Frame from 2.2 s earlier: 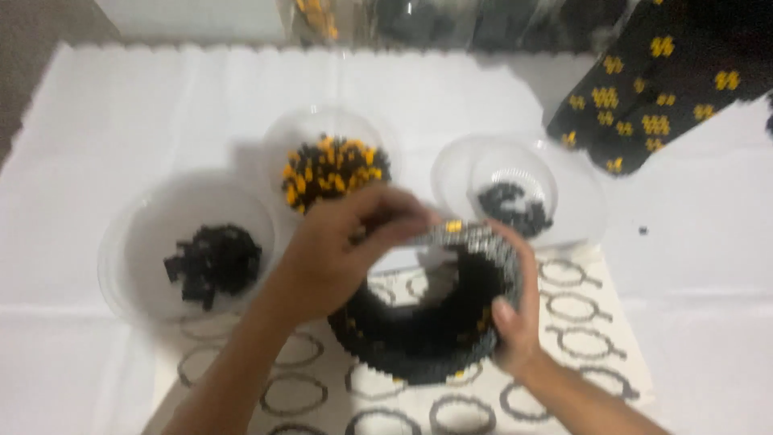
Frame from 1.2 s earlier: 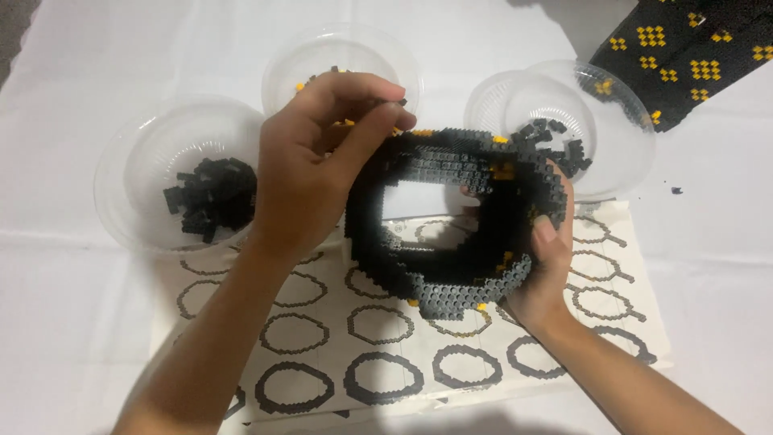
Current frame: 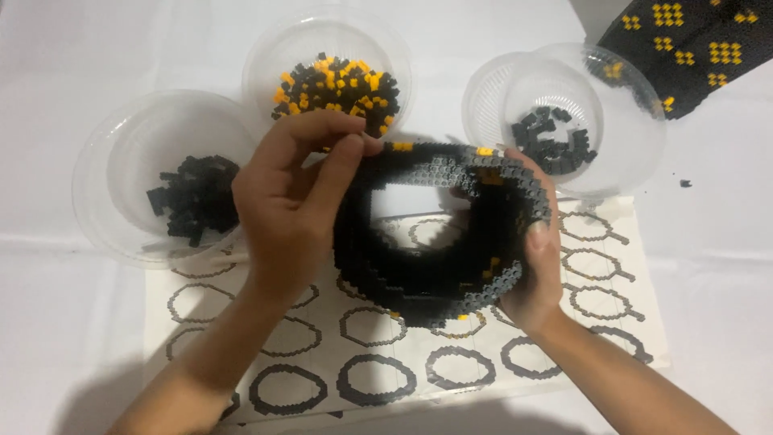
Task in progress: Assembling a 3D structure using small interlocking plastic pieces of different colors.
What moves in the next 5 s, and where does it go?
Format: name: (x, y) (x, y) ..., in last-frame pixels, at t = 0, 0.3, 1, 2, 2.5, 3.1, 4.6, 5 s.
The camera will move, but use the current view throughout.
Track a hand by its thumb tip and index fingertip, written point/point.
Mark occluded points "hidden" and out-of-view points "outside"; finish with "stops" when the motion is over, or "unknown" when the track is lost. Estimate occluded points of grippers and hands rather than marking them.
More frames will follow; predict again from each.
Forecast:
black and yellow ring-shaped block structure: (442, 234) (441, 233) (446, 230) (444, 238) (449, 245) (450, 237) (456, 248) (459, 245)
small black interlocking piece: (368, 137) (370, 146) (378, 147) (381, 157) hidden hidden hidden hidden
left hand: (354, 144)/(356, 129) (357, 151)/(359, 136) (362, 155)/(369, 145) (365, 163)/(371, 155) (380, 170)/(382, 162) (376, 167)/(379, 158) (181, 155)/(211, 132) (175, 170)/(223, 149)
right hand: (532, 228)/(507, 155) (534, 222)/(507, 157) (530, 231)/(513, 161) (555, 239)/(521, 172) (558, 236)/(518, 173) (539, 232)/(521, 168) (550, 247)/(522, 174) (558, 238)/(531, 171)

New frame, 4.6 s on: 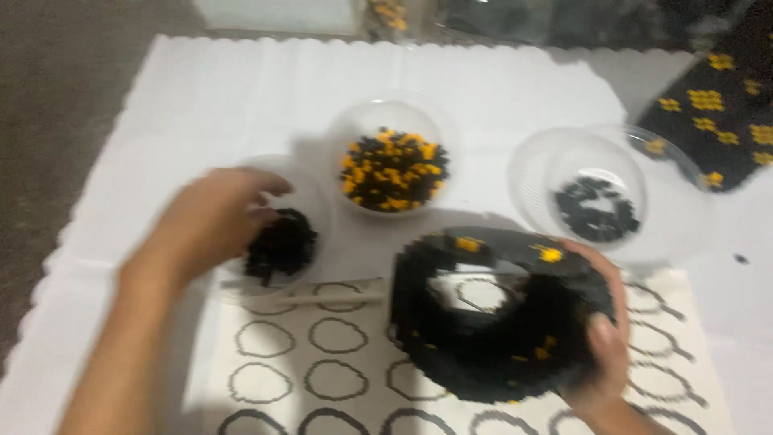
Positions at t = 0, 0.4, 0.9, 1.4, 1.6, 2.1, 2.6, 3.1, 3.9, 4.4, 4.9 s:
black and yellow ring-shaped block structure: (501, 314) (504, 311) (517, 297) (498, 319) (504, 317) (506, 319) (515, 321) (518, 313) (504, 327) (503, 323) (507, 314)
small black interlocking piece: hidden hidden (264, 184) (507, 214) (541, 239) (541, 245) hidden hidden hidden hidden hidden
left hand: (265, 213)/(289, 194) (255, 223)/(294, 206) (263, 191)/(284, 165) (494, 228)/(538, 204) (545, 249)/(564, 239) (538, 254)/(557, 250) (548, 283)/(566, 261) (548, 266)/(573, 262) (523, 247)/(523, 262) (543, 264)/(545, 262) (552, 261)/(561, 247)
right hand: (596, 324)/(566, 247) (604, 315)/(576, 245) (617, 301)/(587, 240) (599, 315)/(575, 251) (600, 311)/(567, 245) (594, 313)/(568, 244) (603, 333)/(568, 248) (604, 325)/(571, 234) (592, 321)/(526, 277) (604, 327)/(569, 242) (615, 327)/(564, 237)

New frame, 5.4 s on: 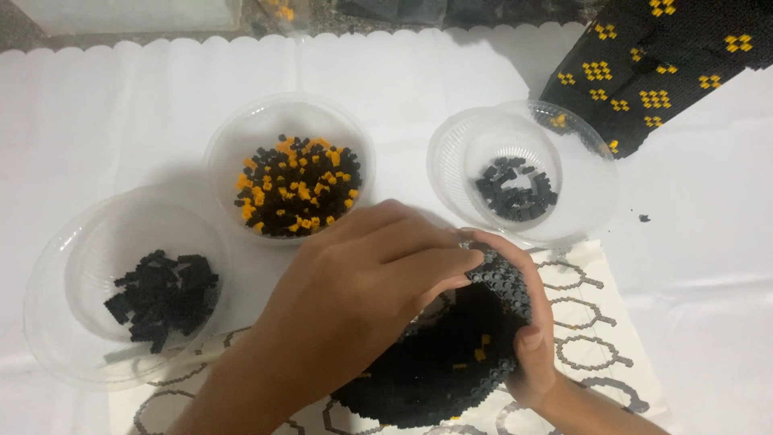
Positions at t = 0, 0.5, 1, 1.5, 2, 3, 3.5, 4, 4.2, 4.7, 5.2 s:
black and yellow ring-shaped block structure: (429, 335) (429, 329) (431, 335) (431, 333) (433, 336) (449, 350) (442, 345) (420, 345) (421, 345) (431, 335) (430, 339)
small white plastic hammer: (205, 356) (205, 356) (205, 356) (205, 356) (205, 356) (205, 356) (205, 356) (205, 356) (205, 356) (205, 356) (283, 342)
left hand: (464, 266)/(472, 255) (461, 260)/(470, 254) (458, 266)/(470, 261) (460, 263)/(469, 262) (456, 260)/(469, 263) (454, 264)/(485, 275) (474, 282)/(488, 272) (290, 256)/(278, 201) (105, 344)/(106, 329) outside (231, 382)/(255, 341)
right hand: (533, 330)/(481, 233) (534, 326)/(478, 231) (535, 334)/(480, 234) (534, 330)/(482, 234) (534, 332)/(479, 233) (553, 342)/(486, 239) (546, 331)/(485, 237) (531, 327)/(484, 241) (530, 325)/(485, 242) (526, 320)/(488, 243) (527, 328)/(488, 248)

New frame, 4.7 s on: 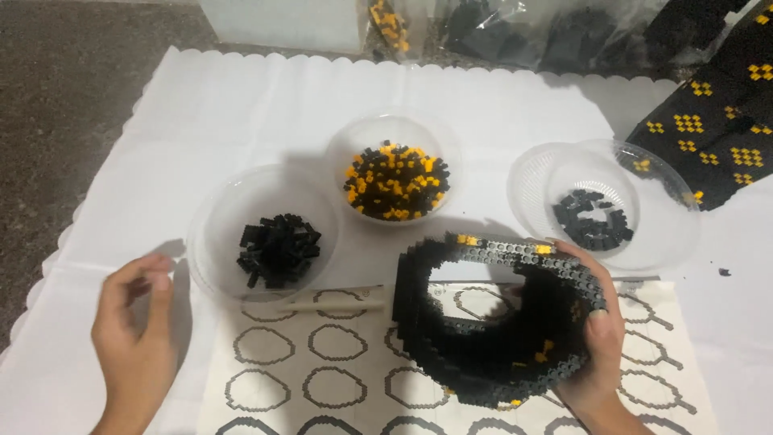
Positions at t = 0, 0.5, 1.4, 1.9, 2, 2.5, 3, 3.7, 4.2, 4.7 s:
black and yellow ring-shaped block structure: (498, 320) (498, 321) (490, 316) (493, 313) (494, 315) (488, 316) (493, 320) (519, 297) (520, 298) (512, 302)
small white plastic hammer: (338, 304) (359, 308) (511, 340) (492, 305) (500, 330) (508, 311) (537, 309) (328, 348) (337, 328) (312, 329)
left hand: (154, 279)/(150, 261) (310, 332)/(338, 300) (471, 355)/(457, 376) (455, 366)/(447, 372) (466, 368)/(452, 374) (466, 355)/(483, 347) (465, 356)/(492, 327) (303, 356)/(300, 349) (299, 348)/(312, 323) (421, 251)/(415, 212)
right hand: (595, 313)/(561, 250) (596, 317)/(561, 253) (606, 317)/(565, 249) (611, 321)/(565, 249) (612, 321)/(566, 249) (598, 312)/(562, 248) (602, 324)/(567, 255) (627, 303)/(596, 244) (628, 300)/(595, 242) (623, 297)/(583, 240)

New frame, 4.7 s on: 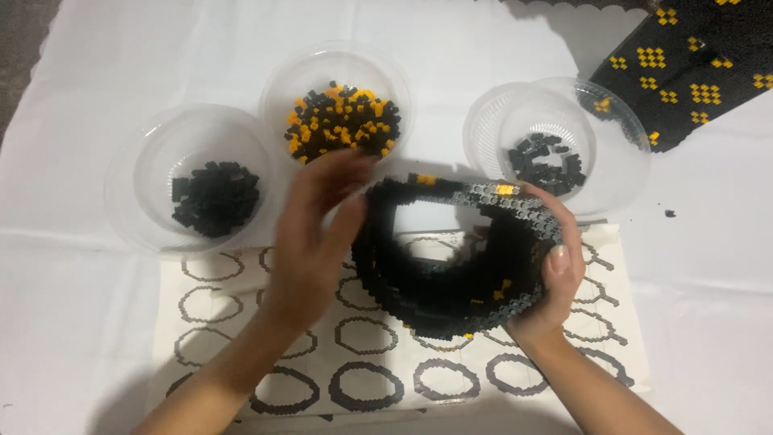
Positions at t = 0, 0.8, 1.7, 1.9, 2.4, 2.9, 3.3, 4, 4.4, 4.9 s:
black and yellow ring-shaped block structure: (454, 256) (442, 258) (442, 241) (442, 243) (426, 253) (425, 260) (420, 259) (427, 259) (433, 257) (428, 262)
left hand: (356, 208)/(351, 165) (368, 217)/(394, 177) (379, 213)/(390, 165) (379, 207)/(388, 163) (351, 190)/(369, 162) (355, 197)/(370, 167) (355, 195)/(372, 167) (356, 198)/(373, 167) (360, 201)/(376, 172) (357, 205)/(376, 176)
right hand: (556, 250)/(529, 191) (570, 245)/(515, 194) (563, 241)/(513, 175) (546, 243)/(516, 174) (547, 264)/(506, 193) (551, 258)/(501, 191) (542, 264)/(496, 192) (534, 282)/(498, 205) (537, 294)/(504, 218) (547, 282)/(492, 222)

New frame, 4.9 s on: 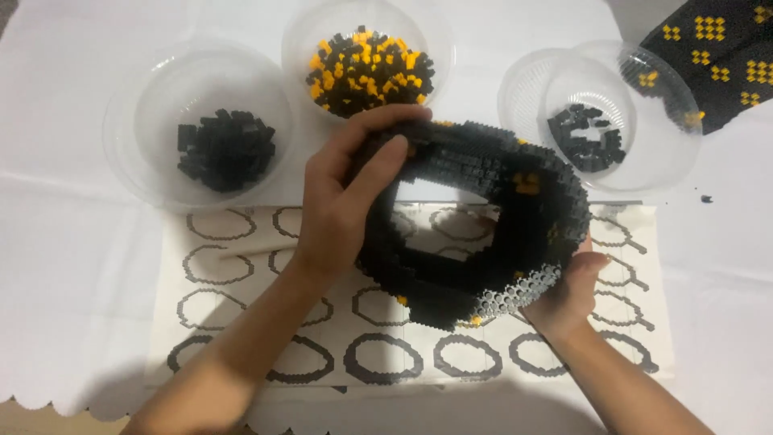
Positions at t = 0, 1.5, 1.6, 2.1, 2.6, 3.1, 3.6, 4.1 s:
black and yellow ring-shaped block structure: (469, 224) (477, 225) (476, 220) (475, 209) stops
left hand: (400, 147)/(422, 116) (413, 157)/(428, 123) (414, 156)/(430, 121) (412, 148)/(427, 117) (410, 150)/(426, 116) (398, 151)/(415, 120) stops
right hand: (602, 252)/(534, 187) (593, 240)/(551, 160) (591, 238)/(549, 159) (585, 221)/(541, 154) (581, 224)/(540, 156) (632, 225)/(532, 146) (611, 218)/(528, 148) (608, 225)/(525, 146)

